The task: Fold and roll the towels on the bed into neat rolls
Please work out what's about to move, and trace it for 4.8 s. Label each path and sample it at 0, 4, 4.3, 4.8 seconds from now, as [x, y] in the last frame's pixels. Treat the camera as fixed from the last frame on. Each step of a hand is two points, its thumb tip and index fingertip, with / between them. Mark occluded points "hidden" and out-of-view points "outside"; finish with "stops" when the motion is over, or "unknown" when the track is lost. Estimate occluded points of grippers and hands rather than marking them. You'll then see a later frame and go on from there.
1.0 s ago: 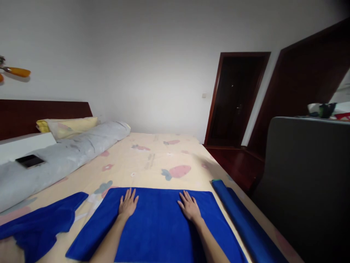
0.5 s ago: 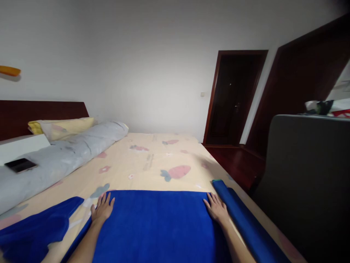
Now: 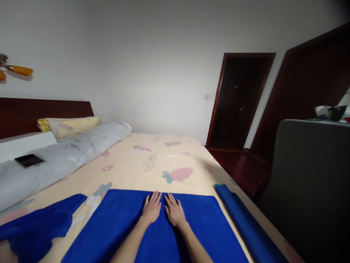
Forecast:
blue towel: [161, 226] [159, 219] [161, 212] [162, 201]
left hand: [158, 203]/[160, 194] [152, 169]/[152, 169] [137, 164]/[138, 162] [132, 165]/[131, 160]
right hand: [166, 206]/[165, 196] [191, 226]/[188, 238] [200, 182]/[198, 188] [197, 164]/[194, 164]

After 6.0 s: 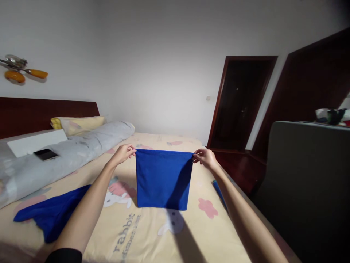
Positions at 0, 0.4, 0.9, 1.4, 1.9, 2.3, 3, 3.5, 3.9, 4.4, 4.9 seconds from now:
blue towel: [164, 179] [163, 163] [164, 199] [164, 215] [164, 214] [163, 215] [163, 215] [164, 217] [164, 216] [164, 212] [163, 212]
left hand: [138, 150]/[135, 152] [139, 141]/[138, 143] [130, 217]/[131, 220] [127, 249]/[127, 255] [158, 236]/[163, 221] [143, 244]/[145, 224] [149, 211]/[147, 200] [156, 198]/[155, 190] [160, 195]/[161, 187] [155, 188]/[154, 182] [145, 186]/[147, 183]
right hand: [189, 153]/[193, 156] [187, 143]/[188, 145] [195, 216]/[195, 221] [201, 256]/[201, 260] [164, 236]/[162, 221] [179, 245]/[183, 225] [175, 213]/[182, 203] [170, 197]/[173, 189] [167, 196]/[165, 188] [174, 190]/[178, 185] [179, 190]/[181, 185]

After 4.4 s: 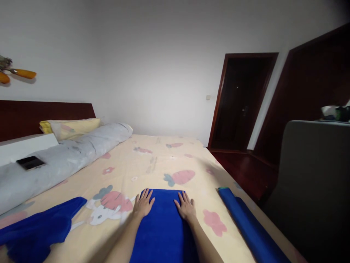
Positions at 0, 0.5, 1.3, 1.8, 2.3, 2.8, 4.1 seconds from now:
left hand: [153, 198]/[152, 190] [143, 196]/[145, 192] [143, 199]/[146, 191] [141, 201]/[146, 192] [141, 201]/[145, 192] [143, 200]/[146, 190] [157, 210]/[159, 198]
right hand: [175, 200]/[179, 193] [180, 200]/[182, 193] [181, 198]/[180, 193] [182, 198]/[180, 194] [183, 197]/[180, 194] [184, 196]/[181, 192] [166, 209]/[166, 199]

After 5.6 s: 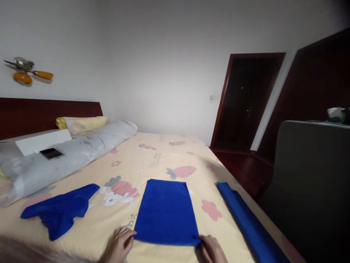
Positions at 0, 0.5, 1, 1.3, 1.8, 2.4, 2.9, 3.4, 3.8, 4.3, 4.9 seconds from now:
blue towel: [167, 210] [167, 208] [167, 207] [167, 207] [166, 205] [167, 202] [166, 201] [167, 201] [167, 208] stops
left hand: [130, 236]/[137, 234] [132, 225]/[138, 216] [156, 240]/[160, 220] [141, 237]/[148, 219] [135, 226]/[140, 223] [142, 218]/[150, 206] [148, 225]/[155, 210] [136, 218]/[146, 210] [135, 226]/[145, 223] [136, 216]/[141, 209] [155, 226]/[161, 210]
right hand: [200, 243]/[196, 239] [198, 233]/[194, 223] [171, 243]/[171, 223] [192, 243]/[189, 224] [196, 227]/[192, 225] [185, 220]/[182, 209] [181, 228]/[178, 213] [193, 222]/[187, 214] [200, 231]/[191, 228] [196, 219]/[192, 215] [177, 226]/[173, 211]

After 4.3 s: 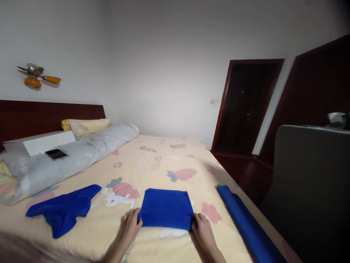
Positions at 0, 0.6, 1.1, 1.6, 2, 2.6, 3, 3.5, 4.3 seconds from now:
left hand: [137, 218]/[142, 211] [155, 228]/[161, 212] [141, 222]/[148, 211] [139, 221]/[147, 215] [140, 214]/[145, 210] [162, 224]/[168, 206] [143, 219]/[152, 207] [141, 215]/[148, 209] [164, 215]/[167, 202]
right hand: [196, 222]/[192, 218] [178, 228]/[173, 213] [193, 227]/[187, 216] [197, 226]/[189, 219] [195, 219]/[190, 211] [172, 222]/[167, 207] [191, 223]/[185, 209] [194, 218]/[189, 217] [169, 218]/[166, 203]

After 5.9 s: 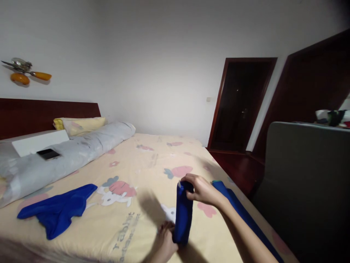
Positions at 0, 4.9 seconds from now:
left hand: [178, 243]/[178, 231] [98, 214]/[95, 209]

